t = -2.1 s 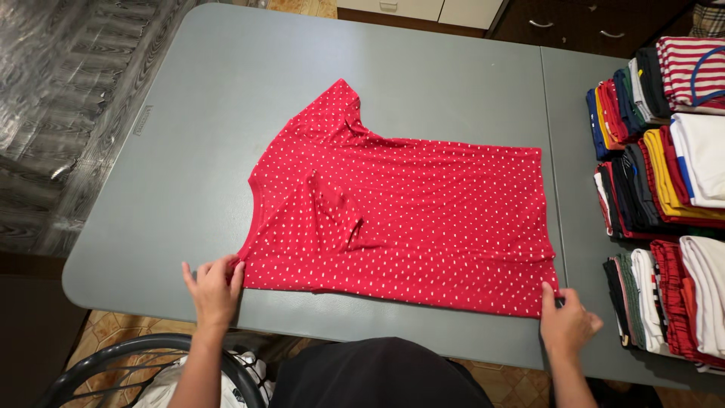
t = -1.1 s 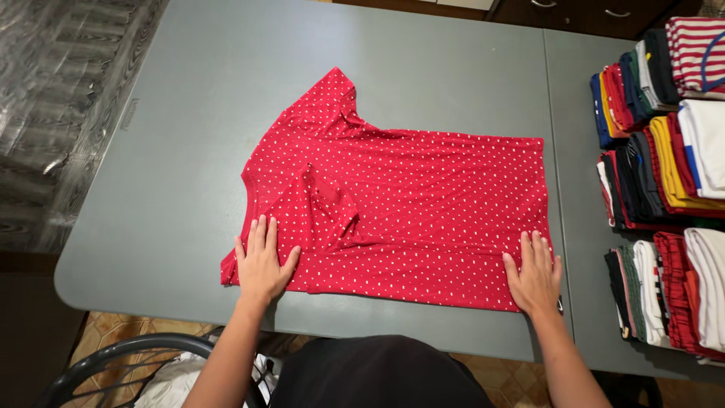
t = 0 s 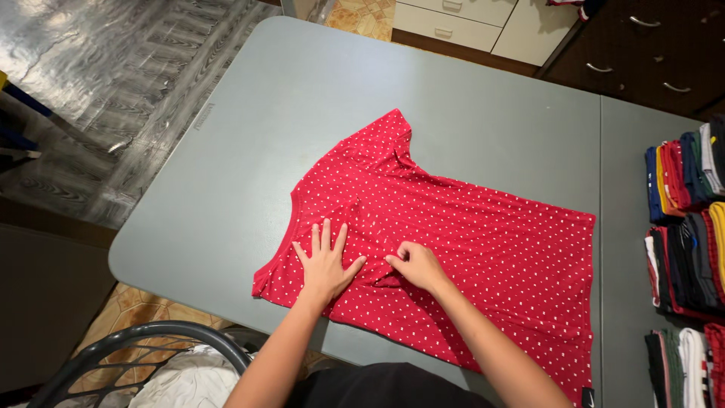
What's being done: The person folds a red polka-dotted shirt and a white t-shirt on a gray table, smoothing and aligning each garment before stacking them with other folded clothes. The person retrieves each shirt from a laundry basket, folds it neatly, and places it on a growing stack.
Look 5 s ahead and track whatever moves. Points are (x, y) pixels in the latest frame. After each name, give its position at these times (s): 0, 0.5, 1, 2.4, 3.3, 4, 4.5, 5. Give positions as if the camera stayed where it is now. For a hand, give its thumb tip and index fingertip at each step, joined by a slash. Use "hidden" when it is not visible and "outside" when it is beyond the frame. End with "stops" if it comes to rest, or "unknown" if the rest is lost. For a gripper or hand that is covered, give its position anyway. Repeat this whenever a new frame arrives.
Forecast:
red polka-dotted shirt: (431, 252) (426, 251) (438, 256) (431, 256) (433, 268) (433, 298) (440, 294) (426, 293)
left hand: (362, 259)/(341, 223) (346, 218)/(340, 192) (300, 249)/(299, 250) (354, 186)/(316, 172) (375, 137)/(374, 131) (297, 235)/(304, 237) (306, 204)/(305, 186) (342, 226)/(322, 200)
right hand: (388, 258)/(404, 261) (380, 264)/(400, 240) (383, 284)/(380, 270) (563, 248)/(581, 234) (600, 225)/(608, 222) (610, 305)/(605, 303) (595, 274)/(596, 264) (545, 282)/(577, 268)

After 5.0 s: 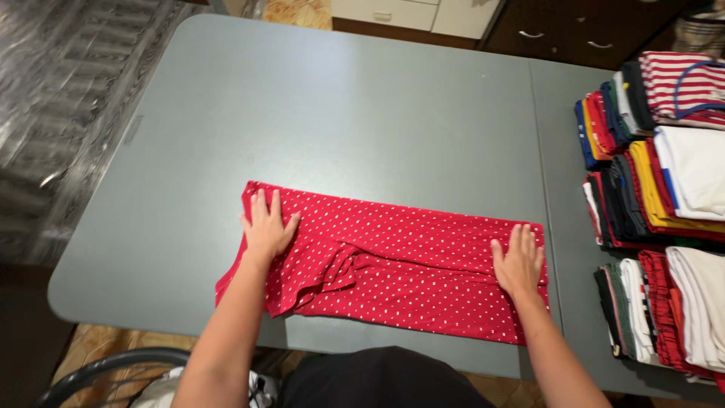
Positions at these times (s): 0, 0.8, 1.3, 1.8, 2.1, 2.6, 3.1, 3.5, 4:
left hand: (297, 214)/(274, 190) (271, 302)/(272, 291) (280, 212)/(269, 196) (292, 219)/(286, 217) (271, 190)/(272, 192) (273, 190)/(261, 179) (267, 190)/(257, 180) (267, 236)/(260, 216) (333, 237)/(299, 207)
right hand: (493, 240)/(520, 223) (335, 269)/(330, 265) (349, 227)/(358, 210) (350, 231)/(349, 208) (355, 228)/(358, 212) (357, 207)/(369, 196) (356, 210)/(363, 203) (342, 238)/(342, 220) (349, 258)/(348, 233)

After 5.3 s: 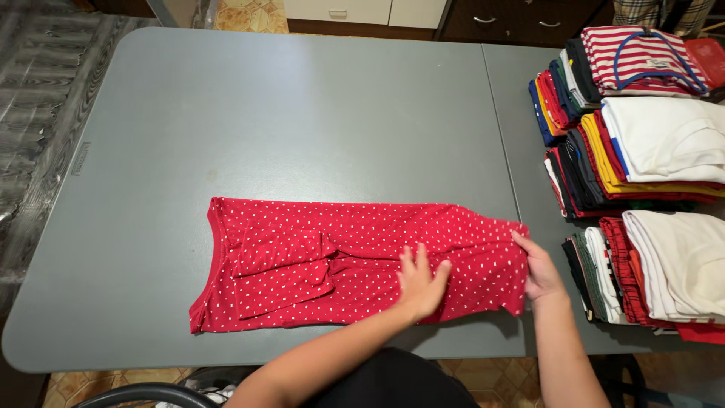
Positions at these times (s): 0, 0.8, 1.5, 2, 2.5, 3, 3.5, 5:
red polka-dotted shirt: (368, 263) (384, 263) (374, 261) (376, 261) (377, 266) (377, 266) (375, 264) (380, 269)
left hand: (448, 264)/(416, 243) (300, 230)/(335, 227) (319, 243)/(320, 222) (329, 226)/(329, 201) (356, 235)/(356, 205) (362, 225)/(346, 200) (333, 283)/(318, 250) (326, 234)/(366, 250)
right hand: (516, 234)/(502, 233) (337, 265)/(345, 235) (396, 290)/(402, 260) (439, 212)/(445, 199) (410, 230)/(415, 209) (418, 231)/(439, 206) (426, 283)/(445, 256) (350, 259)/(365, 223)

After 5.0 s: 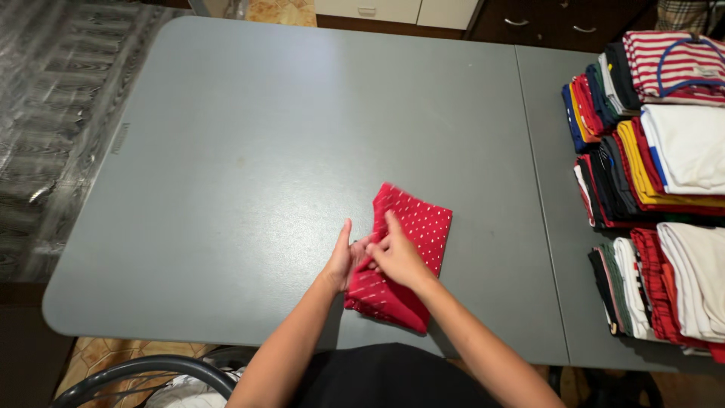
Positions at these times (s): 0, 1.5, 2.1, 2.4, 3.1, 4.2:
red polka-dotted shirt: (402, 258) (400, 257) (467, 218) (449, 244) (451, 253) outside
left hand: (350, 221)/(388, 239) (356, 276)/(363, 247) (389, 271)/(394, 246) (401, 256)/(396, 225) (404, 238)/(397, 217) outside
right hand: (374, 246)/(390, 212) (427, 255)/(423, 252) (444, 251)/(437, 228) (433, 280)/(438, 257) (489, 290)/(508, 286) outside

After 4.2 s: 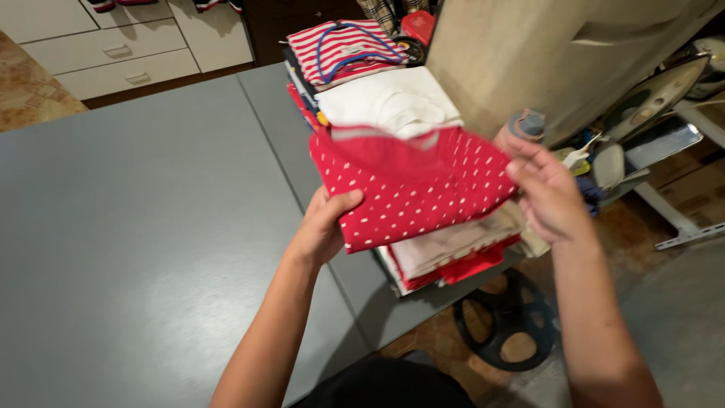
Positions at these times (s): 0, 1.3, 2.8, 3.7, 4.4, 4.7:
red polka-dotted shirt: (413, 187) (465, 189) (368, 223) stops
left hand: (355, 194)/(368, 178) (488, 192)/(459, 142) (191, 389)/(147, 367) outside outside outside
right hand: (511, 165)/(508, 142) (475, 163)/(480, 142) (195, 382)/(157, 361) outside outside outside

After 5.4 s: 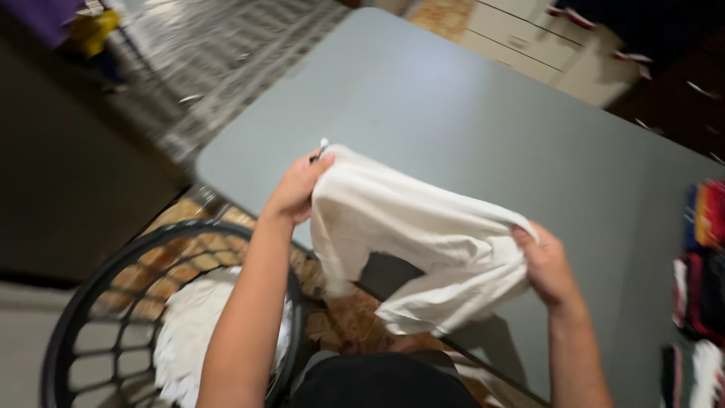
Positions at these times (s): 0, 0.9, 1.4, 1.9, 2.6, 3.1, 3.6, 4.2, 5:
white t-shirt: (419, 232) (533, 218) (551, 212) (551, 215) (552, 215) (532, 228) (489, 233) (527, 253) (550, 257)
left hand: (330, 158)/(344, 160) (473, 250)/(477, 222) (509, 310)/(515, 264) (486, 263)/(489, 251) (502, 264)/(508, 250) (437, 215)/(440, 208) (465, 280)/(460, 281) (478, 218)/(478, 200) (502, 230)/(500, 202)
right hand: (518, 231)/(503, 225) (526, 324)/(538, 292) (528, 291)/(528, 295) (554, 278)/(544, 285) (547, 271)/(533, 273) (637, 282)/(627, 276) (473, 265)/(473, 234) (488, 270)/(489, 246) (534, 288)/(547, 263)

